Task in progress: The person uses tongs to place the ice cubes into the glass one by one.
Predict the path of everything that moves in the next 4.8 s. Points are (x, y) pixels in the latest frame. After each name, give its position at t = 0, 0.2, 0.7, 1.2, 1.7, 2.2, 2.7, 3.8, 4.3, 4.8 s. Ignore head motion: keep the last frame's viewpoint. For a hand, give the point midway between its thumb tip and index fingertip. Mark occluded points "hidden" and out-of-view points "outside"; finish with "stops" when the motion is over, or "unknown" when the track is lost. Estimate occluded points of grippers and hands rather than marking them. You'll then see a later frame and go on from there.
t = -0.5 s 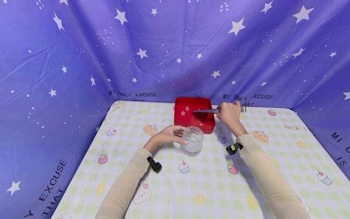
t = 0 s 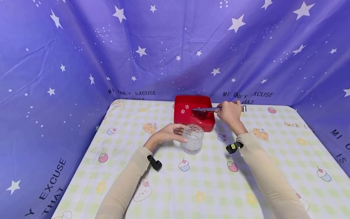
clear ice cube: (193, 113) (193, 113) (193, 113) hidden hidden hidden (195, 126) hidden hidden hidden
right hand: (222, 110) (223, 109) (225, 110) (226, 109) (226, 108) (226, 108) (226, 110) (226, 111) (227, 105) (225, 103)

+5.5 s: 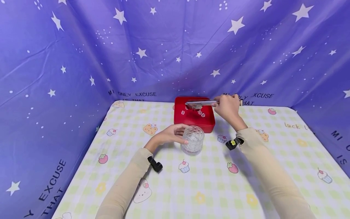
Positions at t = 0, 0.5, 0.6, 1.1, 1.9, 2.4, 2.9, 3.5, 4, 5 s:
metal tongs: (213, 103) (212, 105) (212, 105) (211, 107) (207, 106) (207, 106) (207, 107) (209, 107) (212, 108) (219, 107)
clear ice cube: (183, 113) (183, 113) (183, 113) (183, 113) (183, 113) (183, 113) (183, 113) (184, 112) (185, 110) (190, 101)
right hand: (218, 101) (217, 104) (217, 106) (215, 109) (212, 107) (212, 107) (212, 108) (214, 108) (217, 107) (226, 106)

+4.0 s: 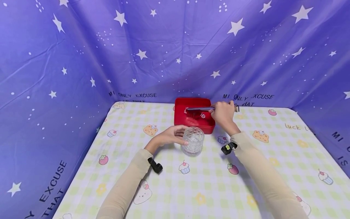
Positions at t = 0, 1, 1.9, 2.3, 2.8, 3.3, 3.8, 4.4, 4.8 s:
metal tongs: (212, 109) (219, 108) (221, 109) (222, 111) (224, 113) (224, 114) (223, 116) (222, 116) (220, 111)
clear ice cube: (185, 111) (190, 102) (191, 106) (192, 113) (192, 117) (193, 121) (195, 130) hidden hidden
right hand: (217, 108) (226, 107) (227, 109) (228, 111) (229, 112) (229, 114) (228, 116) (228, 116) (225, 111)

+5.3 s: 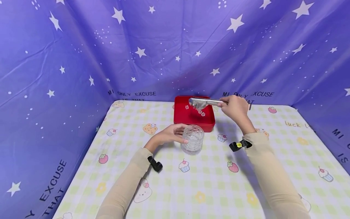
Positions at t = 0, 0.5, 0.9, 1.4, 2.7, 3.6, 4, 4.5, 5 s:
metal tongs: (220, 103) (216, 104) (213, 105) (212, 105) (208, 101) (206, 102) (207, 102) (209, 103) (212, 102)
right hand: (224, 102) (221, 106) (219, 108) (217, 107) (215, 104) (212, 104) (212, 104) (214, 105) (217, 105)

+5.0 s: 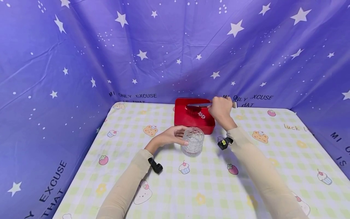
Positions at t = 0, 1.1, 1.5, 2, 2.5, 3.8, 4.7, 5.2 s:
metal tongs: (212, 105) (223, 102) (223, 103) (226, 104) (226, 109) (225, 113) (222, 105) (221, 105)
clear ice cube: (186, 108) (194, 95) (194, 95) (195, 99) (194, 111) hidden hidden hidden
right hand: (217, 107) (229, 102) (230, 103) (233, 104) (232, 110) (231, 113) (227, 104) (225, 104)

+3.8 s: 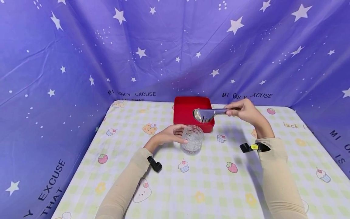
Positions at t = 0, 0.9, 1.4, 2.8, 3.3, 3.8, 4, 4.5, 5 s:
metal tongs: (224, 111) (221, 103) (221, 103) (219, 108) (220, 109) (218, 109) (217, 109) (220, 108) (224, 107)
clear ice cube: (202, 115) (202, 115) (202, 115) (202, 115) (202, 115) (196, 116) (194, 115) (194, 110) (195, 103)
right hand: (231, 111) (226, 102) (225, 103) (224, 112) (224, 113) (222, 112) (222, 113) (223, 109) (228, 107)

